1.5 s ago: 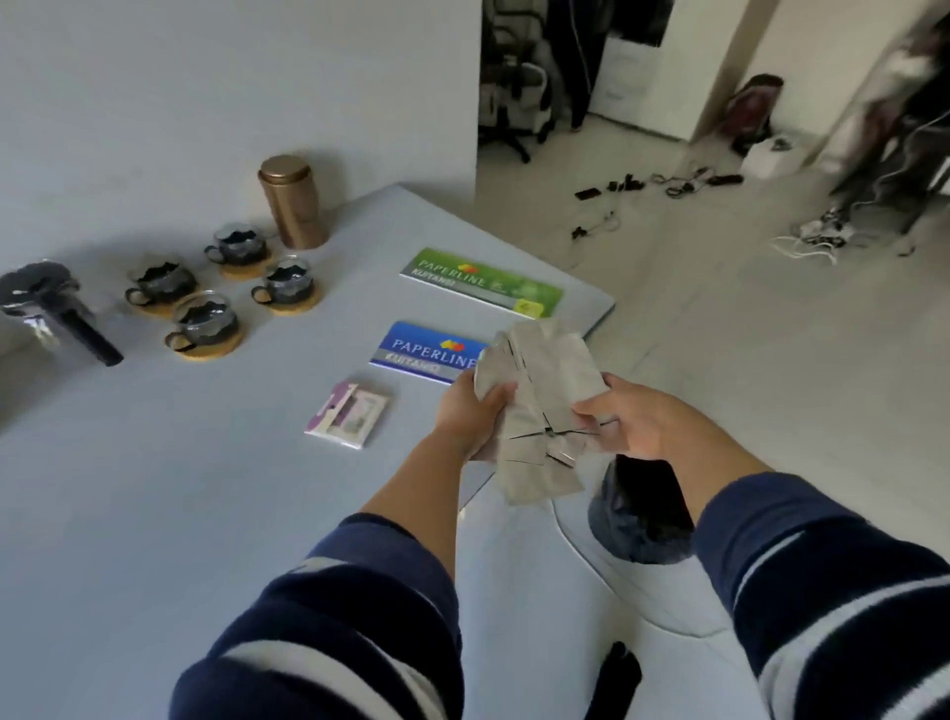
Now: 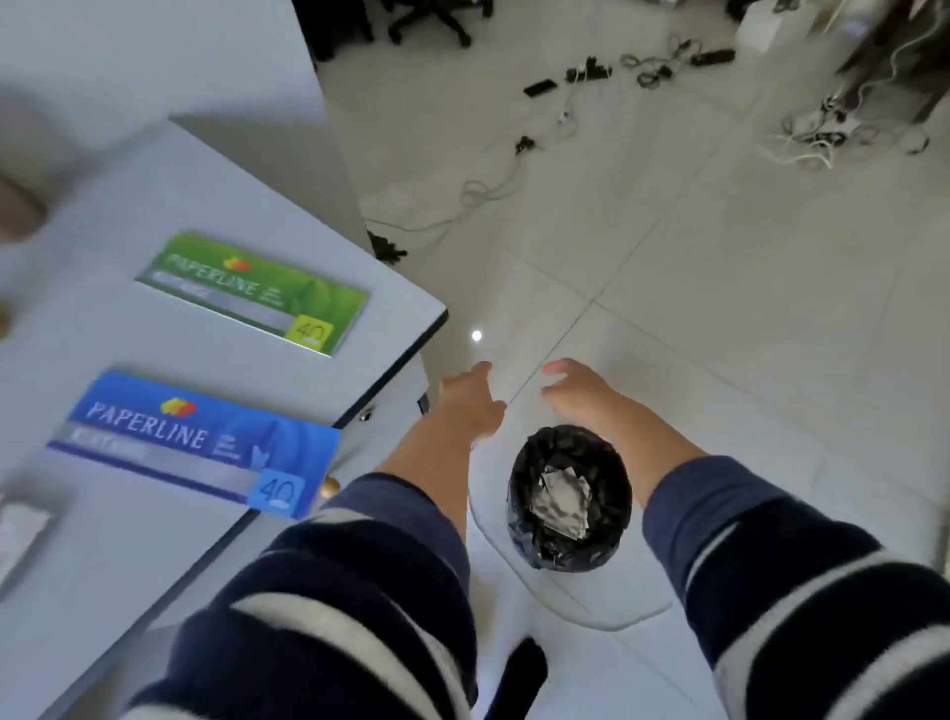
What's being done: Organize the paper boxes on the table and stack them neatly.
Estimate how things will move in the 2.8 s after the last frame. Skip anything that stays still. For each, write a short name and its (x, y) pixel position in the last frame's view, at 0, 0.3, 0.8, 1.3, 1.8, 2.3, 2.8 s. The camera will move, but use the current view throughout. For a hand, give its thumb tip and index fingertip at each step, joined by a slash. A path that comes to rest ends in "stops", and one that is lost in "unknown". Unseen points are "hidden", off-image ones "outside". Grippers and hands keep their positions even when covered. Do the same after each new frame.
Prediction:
blue Paperline receipt book: (196, 442) (196, 442) (213, 459) (224, 340) (294, 307) (198, 229) (193, 222)
green Paperline receipt book: (254, 291) (254, 291) (254, 291) (254, 291) (244, 282) (235, 273) (227, 266)
small white and purple packet: (15, 537) (15, 537) (24, 541) (48, 356) (180, 250) (127, 180) (104, 166)
left hand: (497, 395)/(484, 357) (264, 330)/(273, 295) (39, 524)/outside (11, 347)/(38, 361) (167, 260)/(150, 276) (85, 177)/(68, 181) (95, 173)/(84, 172)
right hand: (546, 391)/(541, 370) (362, 325)/(354, 301) (124, 464)/(179, 375) (151, 305)/(156, 254) (212, 252)/(246, 254) (139, 168)/(156, 166) (106, 149)/(138, 149)

